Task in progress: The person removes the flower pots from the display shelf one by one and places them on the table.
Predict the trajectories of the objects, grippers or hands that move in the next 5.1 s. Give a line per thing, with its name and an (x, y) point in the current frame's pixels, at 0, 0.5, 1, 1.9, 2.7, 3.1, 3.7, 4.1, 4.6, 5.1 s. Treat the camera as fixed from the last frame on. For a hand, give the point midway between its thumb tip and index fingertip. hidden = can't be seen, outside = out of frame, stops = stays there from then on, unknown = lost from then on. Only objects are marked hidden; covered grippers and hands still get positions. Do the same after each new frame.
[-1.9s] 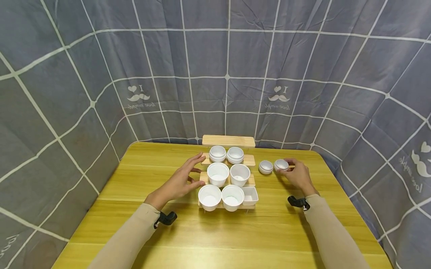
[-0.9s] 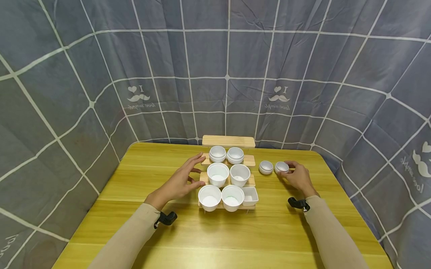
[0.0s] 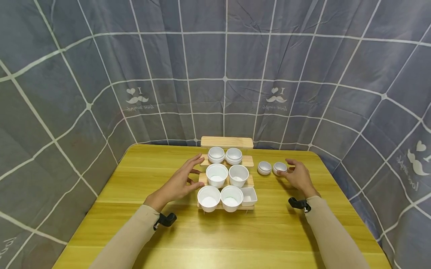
right hand: (280, 165) (279, 161) (272, 157) (265, 154) (255, 153) (248, 152) (240, 154) (236, 155) (232, 154) (229, 155)

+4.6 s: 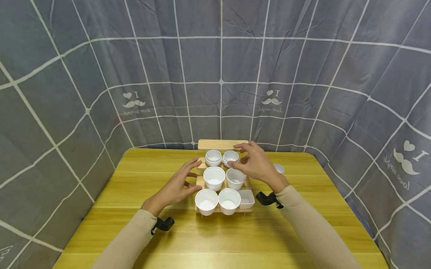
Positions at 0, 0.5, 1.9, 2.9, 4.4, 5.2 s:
small round white pot: (230, 158) (231, 158) (230, 158) (230, 157) (234, 154) (238, 153)

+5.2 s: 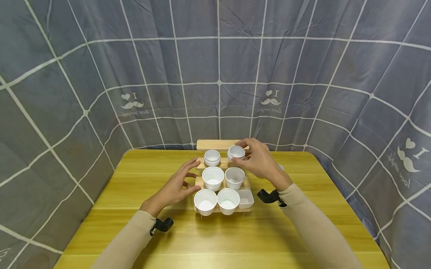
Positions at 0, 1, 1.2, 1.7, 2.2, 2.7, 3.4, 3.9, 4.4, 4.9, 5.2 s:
small round white pot: (236, 153) (240, 153) (240, 153) (243, 152) (244, 153) (247, 154) (250, 154) (252, 154) (255, 154) (256, 155) (258, 155)
right hand: (232, 153) (236, 152) (236, 152) (239, 152) (241, 153) (243, 153) (246, 154) (249, 154) (251, 153) (253, 153) (255, 155)

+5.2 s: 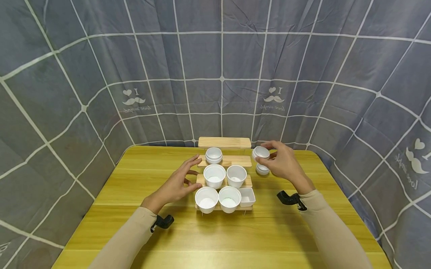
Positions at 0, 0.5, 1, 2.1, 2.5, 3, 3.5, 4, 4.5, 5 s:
small round white pot: (261, 154) (265, 155) (272, 158) (280, 159) (283, 162) (288, 164) (292, 166) (295, 167) (295, 170) (294, 172)
right hand: (257, 153) (261, 155) (267, 157) (276, 158) (280, 161) (284, 164) (290, 165) (294, 165) (294, 169) (293, 171)

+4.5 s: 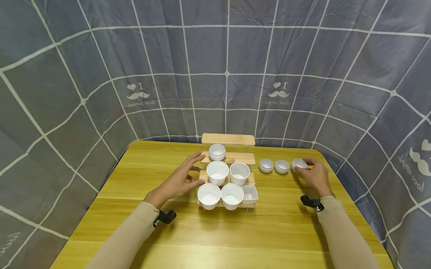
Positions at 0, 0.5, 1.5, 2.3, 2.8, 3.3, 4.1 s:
right hand: (298, 164) (297, 166) (297, 165) (297, 161) (289, 159) (283, 157) (272, 153)

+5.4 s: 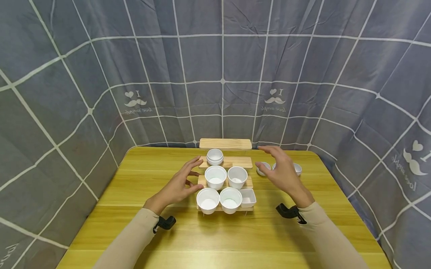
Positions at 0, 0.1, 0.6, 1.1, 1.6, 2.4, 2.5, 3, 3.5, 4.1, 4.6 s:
right hand: (256, 156) (254, 155) (247, 154) (242, 154) (231, 155) (219, 153) (218, 153) (216, 153) (213, 154) (210, 155) (209, 156)

